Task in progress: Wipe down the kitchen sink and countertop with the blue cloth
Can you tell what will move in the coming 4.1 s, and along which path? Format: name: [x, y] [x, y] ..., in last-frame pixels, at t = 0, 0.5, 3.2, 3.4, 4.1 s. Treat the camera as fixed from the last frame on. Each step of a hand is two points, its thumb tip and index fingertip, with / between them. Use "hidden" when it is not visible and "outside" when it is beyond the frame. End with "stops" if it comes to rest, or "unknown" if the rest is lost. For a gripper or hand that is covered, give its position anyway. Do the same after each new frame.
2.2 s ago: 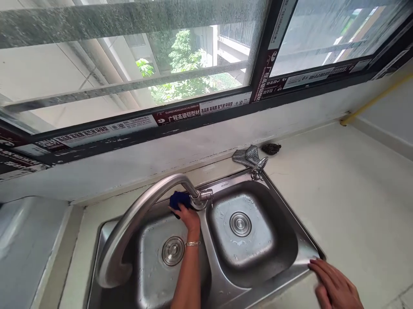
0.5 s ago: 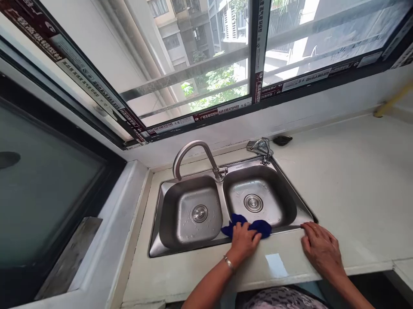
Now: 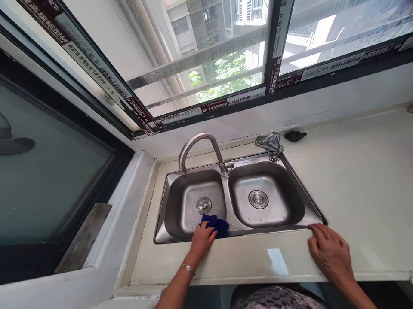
blue cloth: [215, 225] hidden [214, 219] [243, 220] [335, 224]
right hand: [315, 238]/[310, 226] [318, 236]/[310, 224] [347, 244]/[335, 232] outside/[401, 245] outside

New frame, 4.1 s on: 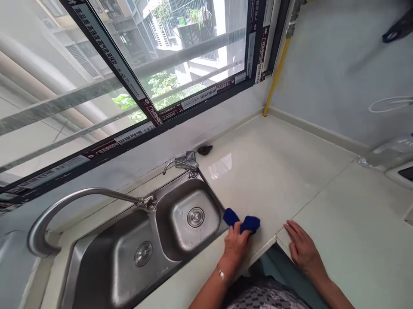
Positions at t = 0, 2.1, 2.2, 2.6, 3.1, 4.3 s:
blue cloth: [242, 223] hidden hidden [203, 235] [183, 239] hidden

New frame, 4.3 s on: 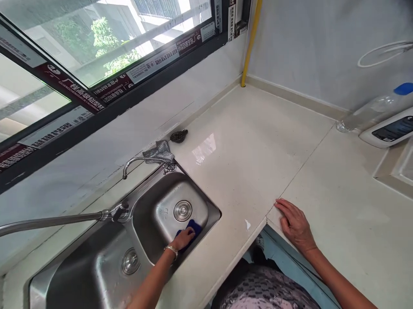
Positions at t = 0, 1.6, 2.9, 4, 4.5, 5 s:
blue cloth: hidden [181, 239] [132, 215] [174, 247] [211, 207] [210, 205]

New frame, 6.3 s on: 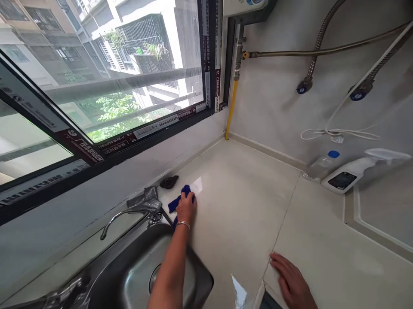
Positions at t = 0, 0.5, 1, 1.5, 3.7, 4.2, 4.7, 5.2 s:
blue cloth: [181, 200] [182, 206] [252, 245] [229, 256] [101, 298] [124, 294] outside outside
left hand: [195, 198]/[194, 196] [196, 208]/[194, 206] [263, 266]/[269, 249] [229, 244]/[223, 233] [106, 283]/[99, 292] [114, 273]/[111, 283] [111, 304]/[107, 306] unknown

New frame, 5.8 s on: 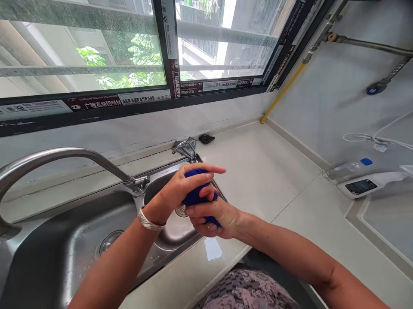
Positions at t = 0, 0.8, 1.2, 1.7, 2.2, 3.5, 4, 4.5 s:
blue cloth: [201, 194] [196, 185] [197, 185] [204, 183] [218, 187] [291, 181] [301, 201] [376, 181]
left hand: [214, 176]/[223, 173] [199, 180]/[202, 183] [200, 177]/[200, 178] [208, 172]/[205, 170] [216, 172]/[216, 170] unknown
right hand: [186, 212]/[198, 211] [185, 204]/[193, 200] [192, 196]/[196, 190] [204, 190]/[207, 182] [221, 194]/[221, 185] [336, 165]/[327, 167] [335, 205]/[326, 189] outside

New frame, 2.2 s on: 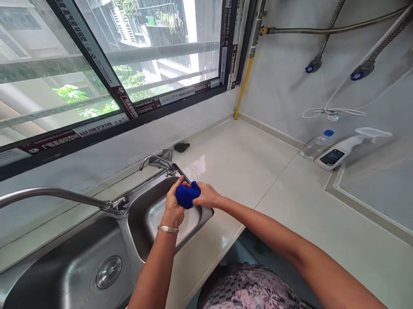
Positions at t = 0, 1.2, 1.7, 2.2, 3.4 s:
blue cloth: [187, 194] [236, 174] [260, 188] [312, 155] [283, 202]
right hand: [192, 199]/[193, 190] [272, 149]/[268, 153] [289, 185]/[284, 171] [395, 167]/[388, 154] [270, 196]/[275, 188]

